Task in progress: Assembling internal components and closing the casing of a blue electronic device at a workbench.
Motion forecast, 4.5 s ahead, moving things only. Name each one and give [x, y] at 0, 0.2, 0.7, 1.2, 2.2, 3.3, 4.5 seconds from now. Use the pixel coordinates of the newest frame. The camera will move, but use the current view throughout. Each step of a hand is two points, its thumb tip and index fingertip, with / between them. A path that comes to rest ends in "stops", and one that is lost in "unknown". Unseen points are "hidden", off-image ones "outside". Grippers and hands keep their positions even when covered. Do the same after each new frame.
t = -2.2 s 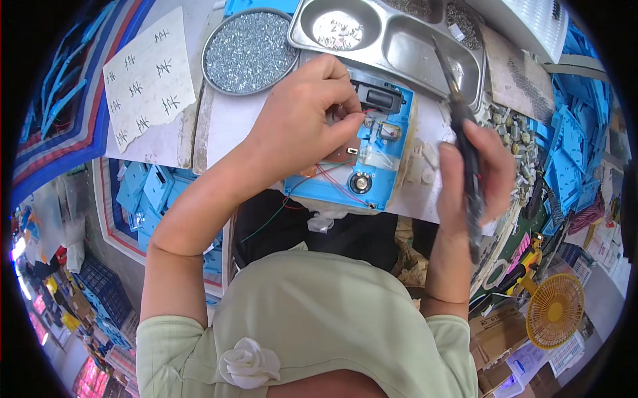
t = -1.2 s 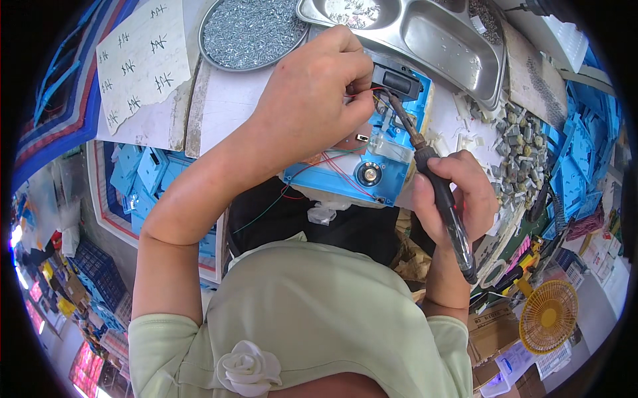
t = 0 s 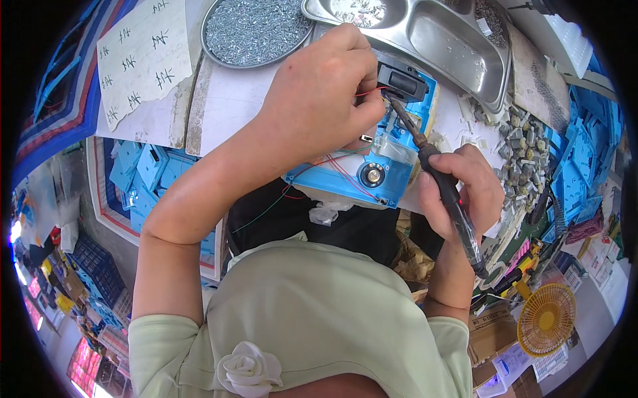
black soldering iron: [436, 169] [436, 166] [440, 171] [459, 183] [439, 126] [446, 211] [464, 217]
left hand: [368, 91]/[358, 88] [369, 91]/[360, 87] [370, 91]/[360, 86] [370, 92]/[359, 84] [386, 135]/[388, 128] [366, 155]/[368, 148] [363, 157]/[365, 149]
right hand: [420, 171]/[437, 159] [421, 169]/[437, 156] [424, 174]/[443, 163] [444, 185]/[466, 175] [406, 137]/[439, 110] [431, 217]/[442, 197] [452, 225]/[464, 203]

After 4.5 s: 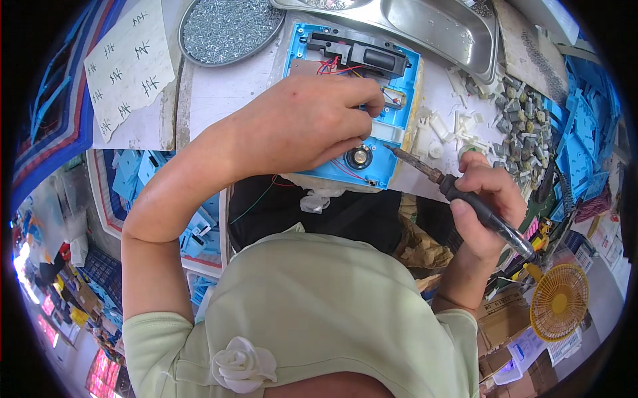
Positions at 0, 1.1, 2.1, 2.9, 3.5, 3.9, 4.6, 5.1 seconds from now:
black soldering iron: [463, 195] [455, 198] [546, 254] hidden hidden hidden hidden hidden
left hand: [350, 140]/[350, 131] [346, 144]/[354, 135] [308, 141]/[344, 130] [286, 129]/[312, 116] [331, 110]/[359, 102] [361, 111]/[388, 95] [362, 110]/[386, 96] [367, 114]/[388, 101]
right hand: [451, 205]/[462, 179] [438, 203]/[447, 176] [545, 263]/[553, 248] [562, 232]/[558, 223] [400, 105]/[420, 109] [410, 100]/[423, 108] [403, 102]/[419, 108] [423, 100]/[423, 102]

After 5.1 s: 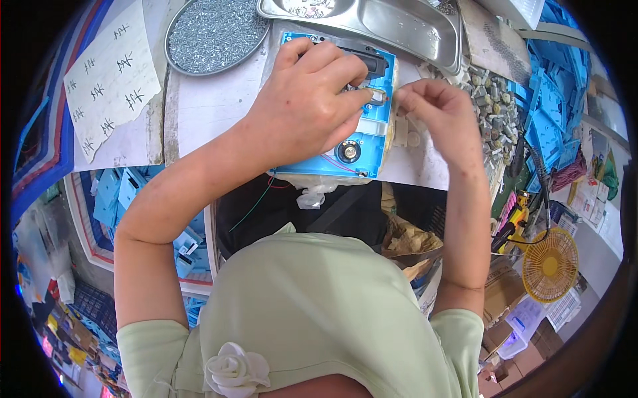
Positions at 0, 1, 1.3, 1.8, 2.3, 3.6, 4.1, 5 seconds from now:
blue plastic casing cover: hidden hidden hidden hidden hidden [385, 45] [340, 101] [326, 107]
left hand: [348, 112]/[367, 98] [346, 113]/[366, 96] [337, 104]/[355, 85] [330, 110]/[349, 82] [321, 115]/[343, 86] [333, 47]/outside [297, 122]/[300, 62] [273, 135]/[265, 93]
right hand: [397, 95]/[396, 97] [381, 96]/[387, 101] [374, 96]/[387, 93] [460, 85]/[470, 80] [553, 108]/[551, 99] [433, 115]/[449, 88] [374, 158]/[388, 117] [365, 159]/[378, 109]

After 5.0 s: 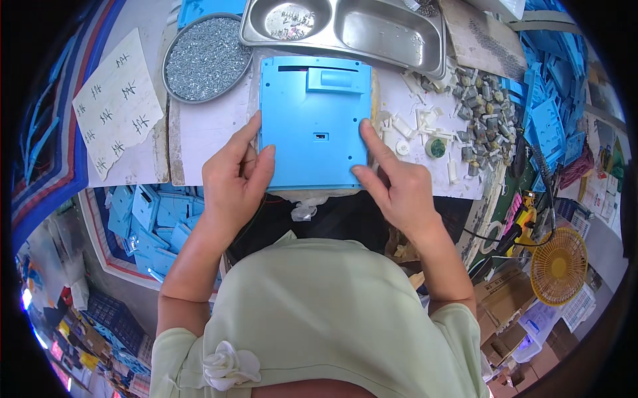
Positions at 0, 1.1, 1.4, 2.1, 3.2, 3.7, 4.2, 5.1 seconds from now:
left hand: [268, 152]/[258, 114] [231, 95]/[227, 91] [265, 86]/[254, 85] [250, 78]/[232, 77] [196, 66]/[194, 65] [194, 83]/[192, 81] [236, 103]/[235, 93] [320, 176]/[350, 153]
right hand: [356, 170]/[365, 122] [234, 36]/[234, 32] [364, 55]/[363, 46] [373, 72]/[367, 60] [363, 106]/[367, 94] [380, 109]/[380, 95] [383, 59]/[380, 50] [412, 111]/[414, 95]

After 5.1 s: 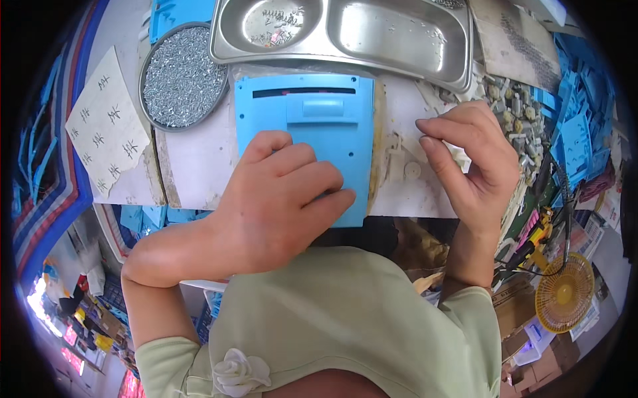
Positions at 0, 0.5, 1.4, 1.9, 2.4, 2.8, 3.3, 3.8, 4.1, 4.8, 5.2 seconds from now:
gray electric screwdriver: hidden hidden hidden hidden hidden hidden outside outside [496, 351] [452, 338] [455, 353]
left hand: [312, 213]/[345, 193] [304, 201]/[339, 182] [179, 83]/[172, 88] [340, 67]/[330, 61] [355, 69]/[350, 60] [354, 171]/[362, 157] [333, 201]/[334, 186] [334, 208]/[335, 204] [324, 194]/[327, 185] [318, 181]/[320, 170] [320, 182]/[329, 166]
right hand: [424, 140]/[427, 125] [466, 160]/[475, 151] [405, 11]/outside unknown

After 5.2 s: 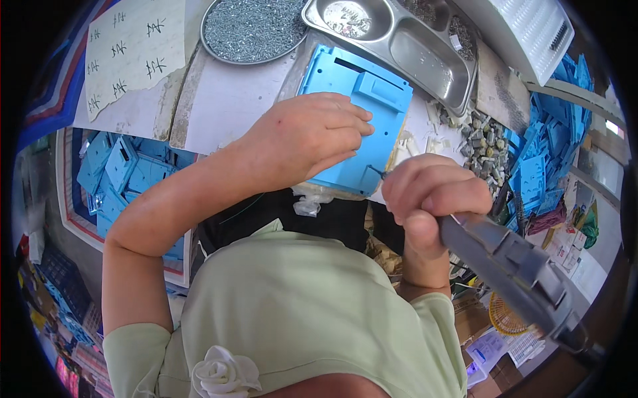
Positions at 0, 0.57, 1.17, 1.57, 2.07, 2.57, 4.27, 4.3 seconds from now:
gray electric screwdriver: [493, 261] [509, 208] [522, 101] [512, 197] [516, 209] [486, 198] [531, 228] [533, 224]
left hand: [348, 153]/[364, 139] [348, 153]/[364, 139] [347, 156]/[360, 144] [341, 149]/[353, 138] [335, 138]/[335, 134] [338, 138]/[341, 133] [341, 143]/[348, 139] [341, 146]/[348, 142]
right hand: [399, 218]/[428, 203] [412, 163]/[443, 162] [446, 62]/[462, 68] [478, 212]/[480, 170] [452, 228]/[465, 171] [391, 181]/[414, 145] [507, 255]/[531, 180] [510, 250]/[535, 175]

